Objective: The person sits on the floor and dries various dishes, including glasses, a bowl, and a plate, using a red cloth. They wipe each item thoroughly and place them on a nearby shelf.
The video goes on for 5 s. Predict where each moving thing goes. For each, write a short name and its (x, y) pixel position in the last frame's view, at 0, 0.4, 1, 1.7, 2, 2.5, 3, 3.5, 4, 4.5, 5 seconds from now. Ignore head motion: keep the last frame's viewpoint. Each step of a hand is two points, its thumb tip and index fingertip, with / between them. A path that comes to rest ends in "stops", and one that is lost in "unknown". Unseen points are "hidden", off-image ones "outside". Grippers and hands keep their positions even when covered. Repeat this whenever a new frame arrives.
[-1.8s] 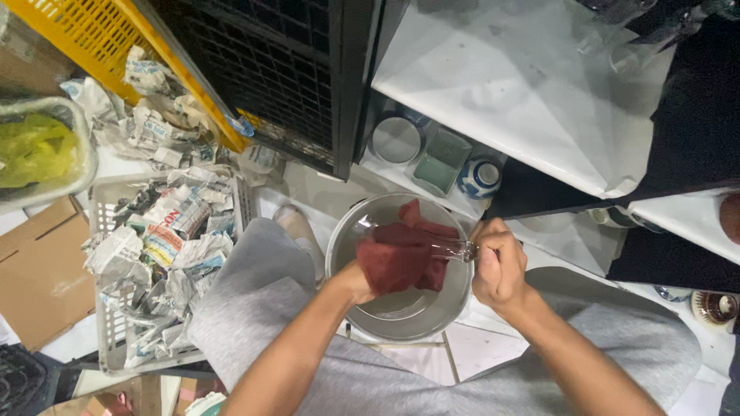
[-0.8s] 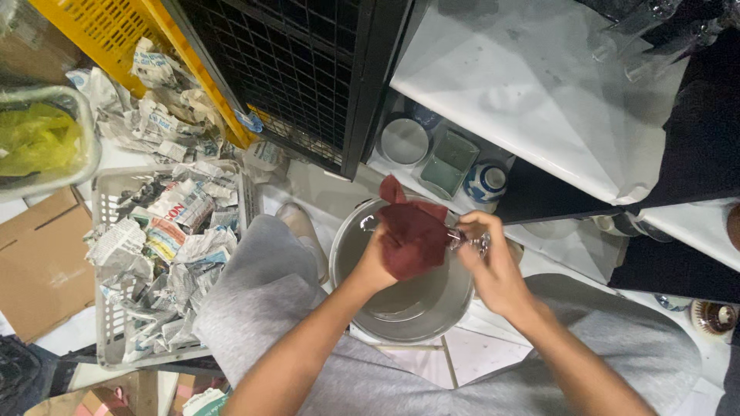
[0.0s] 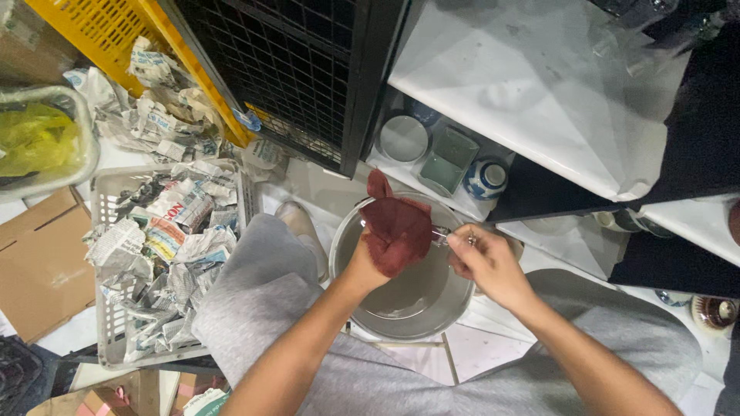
red cloth: (397, 229) (397, 238) (373, 221) (413, 252) (411, 253) (404, 251) (395, 236) (389, 219) (384, 224) (377, 219) (371, 231)
clear stemmed glass: (430, 232) (432, 238) (424, 242) (453, 264) (452, 263) (445, 257) (579, 117) (568, 23) (564, 44) (576, 2) (576, 2)
left hand: (414, 237)/(422, 220) (424, 252)/(423, 231) (407, 222)/(397, 206) (423, 256)/(431, 238) (436, 261)/(448, 244) (428, 240)/(434, 227) (424, 247)/(427, 219) (425, 230)/(428, 209) (396, 218)/(405, 209) (351, 201)/(346, 203) (395, 237)/(398, 237)
right hand: (449, 243)/(454, 253) (458, 248)/(457, 254) (461, 273)/(481, 250) (461, 284)/(472, 260) (460, 283)/(473, 260) (437, 282)/(457, 249) (561, 135)/(571, 107) (543, 23)/outside (536, 21)/outside (449, 189)/(458, 177) (460, 197)/(486, 149)

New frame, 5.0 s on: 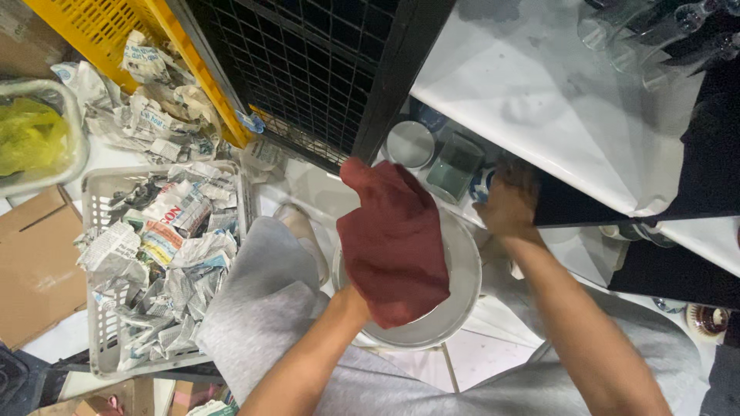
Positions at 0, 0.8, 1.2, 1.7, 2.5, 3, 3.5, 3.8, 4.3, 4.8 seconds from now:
red cloth: (392, 243) (376, 243) (395, 245) (441, 259) (429, 251) (414, 253) (417, 248) (428, 260) (427, 255) (432, 266)
blue and white patterned bowl: (488, 185) (486, 189) (474, 238) (476, 237) (470, 242) (463, 252) (464, 253) stops
left hand: (417, 249)/(420, 249) (405, 245)/(406, 235) (436, 240)/(427, 218) (486, 275)/(484, 257) (466, 261)/(462, 251) (458, 264)/(447, 241) (442, 238)/(443, 225) (440, 242)/(453, 232) (441, 259)/(446, 237) (451, 269)/(454, 240)
right hand: (474, 205)/(502, 158) (468, 214)/(497, 167) (500, 265)/(476, 207) (479, 254)/(475, 218) (447, 272)/(482, 218) (453, 284)/(486, 226) (467, 271)/(485, 232) (496, 257)/(492, 228) (504, 263)/(498, 229) (496, 262)/(491, 233)

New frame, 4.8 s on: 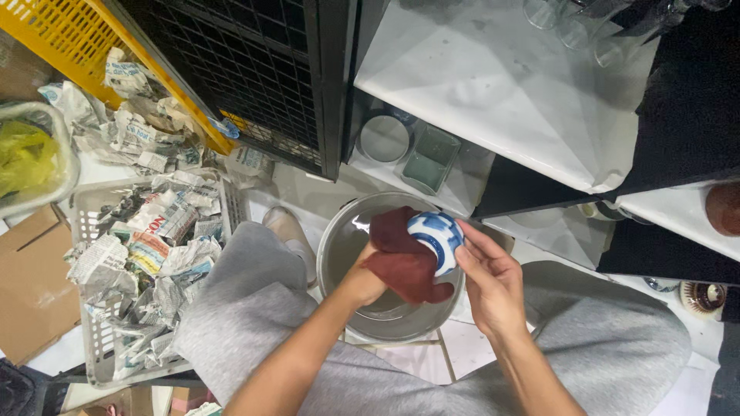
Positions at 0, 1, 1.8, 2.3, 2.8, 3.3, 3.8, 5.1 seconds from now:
red cloth: (401, 259) (403, 262) (400, 249) (379, 238) (391, 248) (386, 238) stops
blue and white patterned bowl: (435, 242) (432, 244) (432, 238) (406, 252) (419, 259) (415, 252) (414, 252) (418, 248)
left hand: (418, 261)/(424, 233) (422, 269)/(425, 237) (414, 269)/(407, 241) (381, 222)/(406, 228) (398, 228)/(428, 233) (395, 225)/(414, 224) (374, 225)/(400, 217) (379, 225)/(411, 224)
right hand: (459, 251)/(456, 223) (456, 249)/(453, 223) (444, 245)/(451, 219) (395, 281)/(414, 250) (425, 301)/(398, 284) (441, 284)/(440, 255) (459, 279)/(462, 263) (409, 292)/(456, 238)

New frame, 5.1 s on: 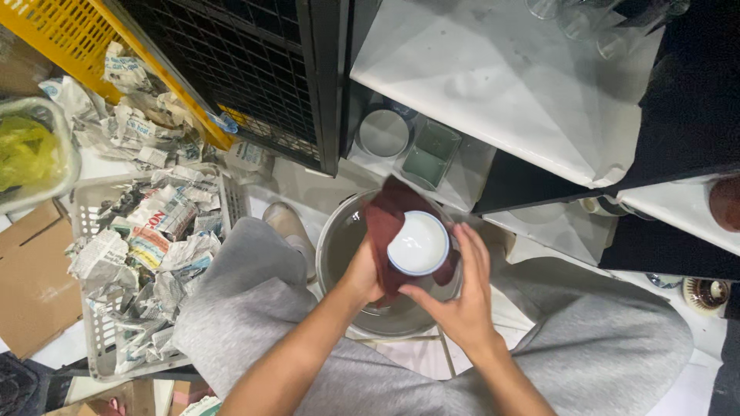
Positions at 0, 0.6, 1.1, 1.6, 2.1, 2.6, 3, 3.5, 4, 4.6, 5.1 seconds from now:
red cloth: (387, 229) (411, 269) (413, 265) (417, 233) (419, 265) (412, 260) (420, 268) (410, 259) (412, 272) (369, 232) (368, 220)
blue and white patterned bowl: (417, 243) (437, 278) (436, 275) (448, 260) (450, 265) (443, 258) (448, 267) (436, 263) (441, 263) (531, 119) outside
left hand: (378, 220)/(410, 219) (426, 267)/(425, 261) (424, 260)/(432, 254) (420, 249)/(434, 257) (420, 292)/(436, 269) (419, 262)/(429, 255) (436, 299)/(443, 289) (416, 265)/(422, 243) (426, 285)/(430, 264) (358, 216)/(380, 216) (331, 189)/(381, 182)
right hand: (408, 286)/(455, 232) (418, 310)/(448, 250) (418, 311)/(438, 248) (433, 285)/(459, 232) (438, 298)/(450, 243) (430, 291)/(452, 232) (434, 307)/(453, 247) (416, 293)/(440, 235) (425, 303)/(434, 234) (512, 176)/(562, 68) (452, 25)/outside

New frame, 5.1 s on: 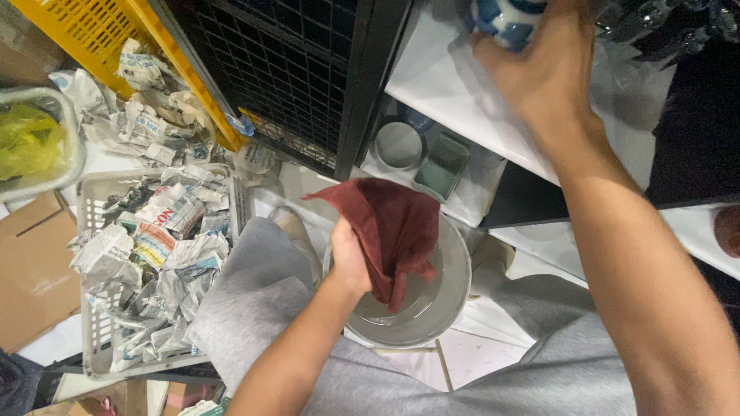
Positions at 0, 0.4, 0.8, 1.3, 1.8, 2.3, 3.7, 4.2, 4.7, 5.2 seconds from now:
red cloth: (387, 231) (346, 254) (340, 304) (298, 297) (390, 257) (367, 266) (390, 226) (356, 220) (372, 223) (377, 232)
tall clear drinking glass: hidden hidden hidden hidden hidden (464, 226) (401, 227) (402, 240) (422, 263) (427, 241)
left hand: (352, 199)/(401, 194) (364, 239)/(407, 221) (418, 319)/(438, 318) (366, 318)/(379, 289) (380, 311)/(393, 290) (364, 297)/(377, 221) (401, 204)/(403, 204) (380, 192)/(385, 190) (406, 232)/(398, 227) (407, 200)/(400, 207)
right hand: (484, 45)/outside (470, 40)/(514, 1) (439, 215)/(445, 214) (490, 151)/(509, 128) (508, 135)/(507, 111) (485, 248)/(492, 216) (407, 262)/(419, 233) (418, 277)/(431, 258) (450, 254)/(416, 267) (436, 270)/(447, 232)

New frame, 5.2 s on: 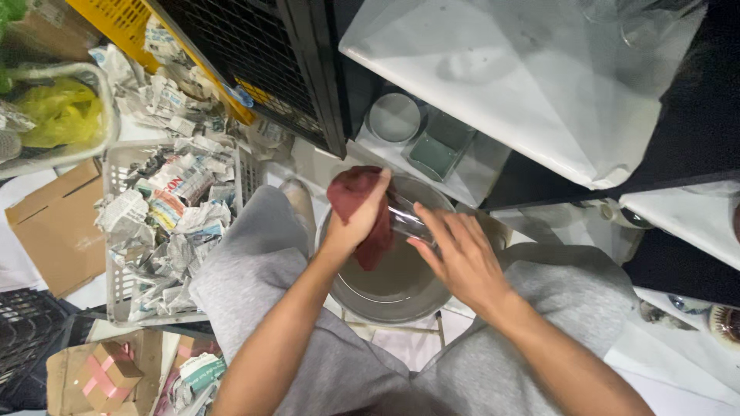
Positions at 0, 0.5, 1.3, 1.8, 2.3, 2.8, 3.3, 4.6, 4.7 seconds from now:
red cloth: (358, 208) (393, 200) (399, 233) (389, 202) (407, 237) (399, 230) (388, 209) (381, 211) (374, 206)
tall clear drinking glass: (407, 217) (393, 203) (440, 223) (450, 218) (436, 244) (434, 232) (427, 230) stops
left hand: (388, 176)/(384, 184) (406, 208)/(415, 224) (437, 257)/(428, 217) (400, 213)/(403, 206) (433, 275)/(436, 262) (414, 226)/(423, 224) (418, 241)/(416, 219) (407, 215)/(403, 231) (406, 218)/(402, 231)
right hand: (415, 247)/(424, 208) (420, 224)/(403, 236) (409, 248)/(427, 202) (443, 247)/(468, 196) (439, 271)/(438, 229) (450, 257)/(453, 223) (457, 241)/(452, 239) (438, 253)/(452, 218) (439, 254)/(451, 219)

